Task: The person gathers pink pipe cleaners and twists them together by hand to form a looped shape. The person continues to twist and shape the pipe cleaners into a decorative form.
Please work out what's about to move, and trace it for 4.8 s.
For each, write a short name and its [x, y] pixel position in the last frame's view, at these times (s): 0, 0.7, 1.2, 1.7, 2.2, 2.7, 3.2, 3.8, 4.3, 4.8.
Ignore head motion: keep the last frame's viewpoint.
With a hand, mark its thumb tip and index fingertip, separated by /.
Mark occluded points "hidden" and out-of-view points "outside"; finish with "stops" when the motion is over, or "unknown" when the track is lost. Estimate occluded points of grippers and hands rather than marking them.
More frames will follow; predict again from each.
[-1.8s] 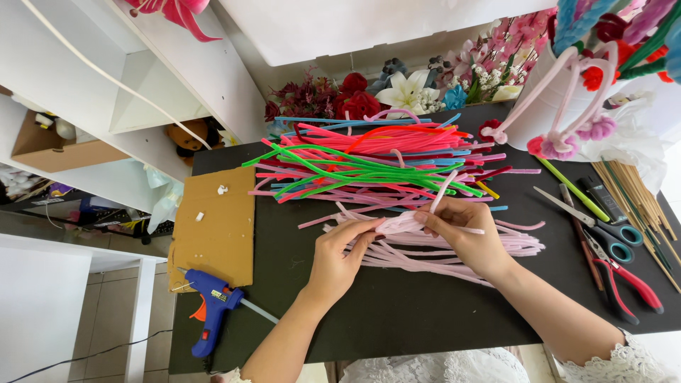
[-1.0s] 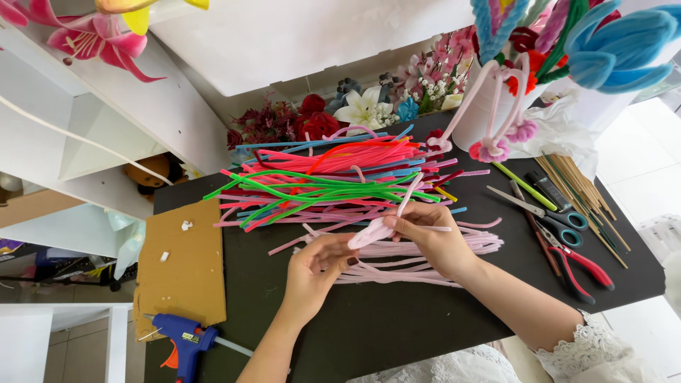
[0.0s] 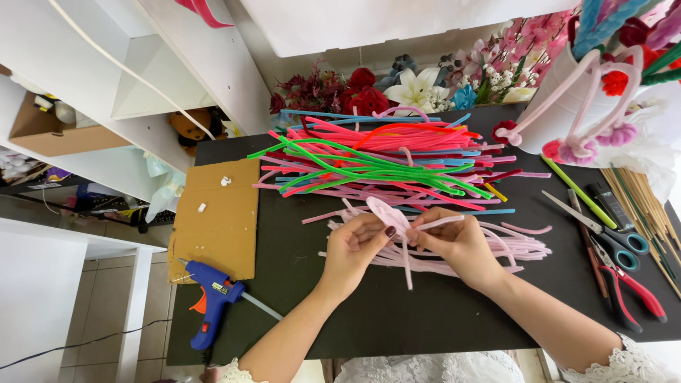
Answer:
pale pink pipe cleaner petal: [388, 216] [387, 226] [390, 228] [387, 225] [400, 230] [406, 231] [414, 252] [405, 224] stops
left hand: [397, 230]/[396, 221] [403, 232]/[402, 230] [402, 238]/[403, 235] [397, 232]/[401, 230] [385, 232]/[391, 216] [390, 233]/[398, 227] [406, 258]/[410, 248] [401, 243]/[402, 235] [407, 241]/[406, 235] [408, 244]/[408, 239]
right hand: [412, 239]/[410, 230] [410, 232]/[420, 230] [409, 235]/[407, 229] [401, 247]/[396, 230] [416, 235]/[407, 225] [427, 231]/[416, 224] [430, 241]/[416, 241] [438, 215]/[433, 207] [411, 242]/[411, 230] [407, 243]/[408, 233]

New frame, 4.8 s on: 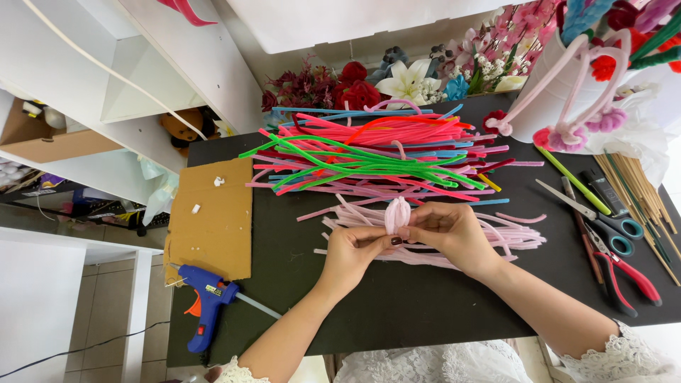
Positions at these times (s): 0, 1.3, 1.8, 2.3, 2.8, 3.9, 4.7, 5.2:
pale pink pipe cleaner petal: [397, 216] [411, 216] [398, 233] [399, 250] [395, 244] [377, 216] [370, 216] [367, 219]
left hand: [401, 237]/[401, 232] [398, 241]/[388, 207] [382, 230]/[385, 219] [387, 239]/[390, 228] [383, 231]/[384, 218] [396, 233]/[392, 225] stops
right hand: [401, 236]/[401, 225] [413, 230]/[411, 238] [410, 249]/[404, 191] [408, 242]/[397, 236] [407, 259]/[399, 250] [398, 235]/[393, 226] [400, 236]/[393, 227] [398, 244]/[392, 231]

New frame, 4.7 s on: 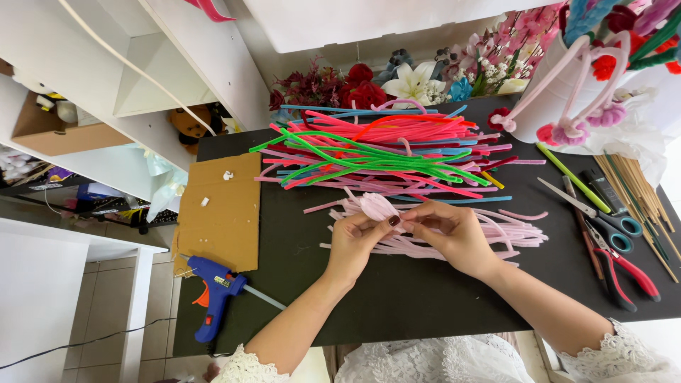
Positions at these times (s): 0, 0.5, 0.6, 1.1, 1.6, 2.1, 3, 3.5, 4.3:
pale pink pipe cleaner petal: [379, 209] [376, 211] [376, 211] [391, 200] [386, 208] [386, 210] [391, 208] [395, 209] [417, 228]
left hand: [401, 218]/[399, 215] [403, 220]/[399, 217] [403, 219]/[399, 218] [371, 206]/[385, 202] [407, 224]/[402, 213] [407, 223]/[405, 217] [404, 224]/[404, 220] [400, 224]/[404, 224] [414, 244]/[422, 247]
right hand: [407, 228]/[401, 219] [406, 235]/[400, 223] [404, 234]/[399, 223] [411, 219]/[407, 209] [406, 226]/[404, 216] [410, 226]/[405, 217] [407, 230]/[406, 221] [427, 213]/[421, 201] [401, 230]/[389, 223]

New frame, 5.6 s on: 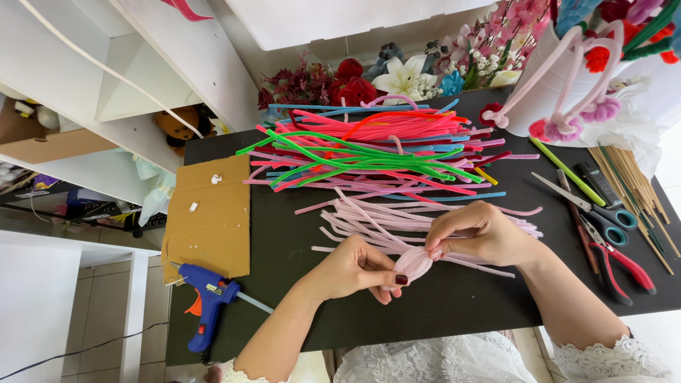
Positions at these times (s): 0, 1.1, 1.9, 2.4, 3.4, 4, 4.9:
pale pink pipe cleaner petal: [413, 264] [412, 264] [413, 280] [413, 280] [417, 272] [414, 267] [412, 269]
right hand: [433, 253]/[425, 253] [431, 249]/[422, 251] [428, 284]/[417, 272] [428, 285]/[417, 273] [410, 292]/[397, 274] [430, 283]/[407, 251] [425, 276]/[411, 263]

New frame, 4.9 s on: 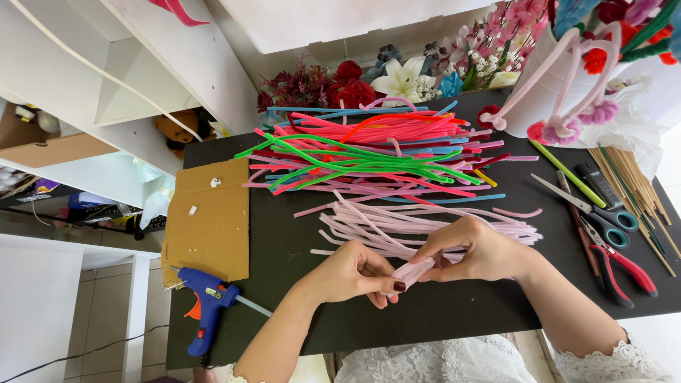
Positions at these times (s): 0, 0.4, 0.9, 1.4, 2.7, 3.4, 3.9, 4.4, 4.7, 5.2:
pale pink pipe cleaner petal: [411, 272] [410, 261] [406, 237] [407, 232] [412, 246] [418, 271] [406, 239] stops
left hand: [402, 289]/[402, 290] [403, 280]/[402, 280] [398, 256]/[399, 260] [408, 252]/[411, 253] [410, 265]/[409, 267] [412, 287]/[412, 291] [405, 254]/[404, 260] [408, 254]/[410, 257] stops
right hand: [424, 279]/[409, 266] [424, 267]/[410, 246] [405, 241]/[399, 239] [395, 232]/[388, 235] [429, 233]/[413, 229] [428, 257]/[428, 257] [413, 235]/[405, 225] [407, 225]/[395, 232] [412, 218]/[397, 227] [400, 233]/[393, 222]

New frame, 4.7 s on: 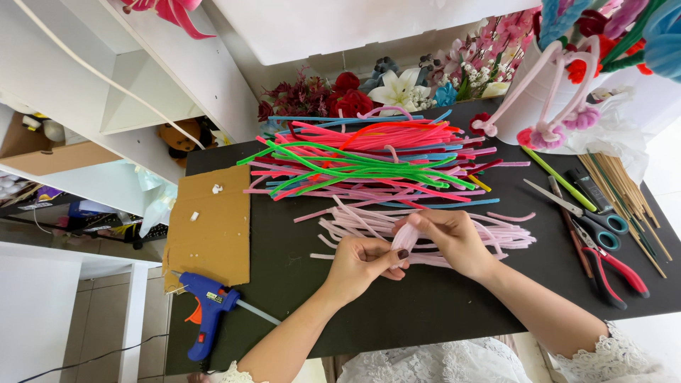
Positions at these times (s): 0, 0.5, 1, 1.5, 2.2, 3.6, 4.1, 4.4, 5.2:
pale pink pipe cleaner petal: [404, 238] [405, 236] [403, 236] [411, 251] [399, 229] [403, 232] [403, 237] [399, 229] [386, 218]
left hand: [406, 255]/[407, 256] [406, 252]/[407, 256] [403, 253]/[405, 256] [409, 268]/[411, 272] [402, 246]/[405, 246] [403, 247]/[404, 249] [405, 248]/[406, 249] [401, 245]/[402, 247] [390, 233]/[393, 232]
right hand: [408, 220]/[394, 229] [396, 235]/[390, 225] [426, 203]/[396, 212] [422, 232]/[410, 237] [392, 234]/[378, 227] [407, 210]/[400, 211] [403, 220]/[398, 221] [417, 210]/[409, 201] [395, 232]/[392, 227]

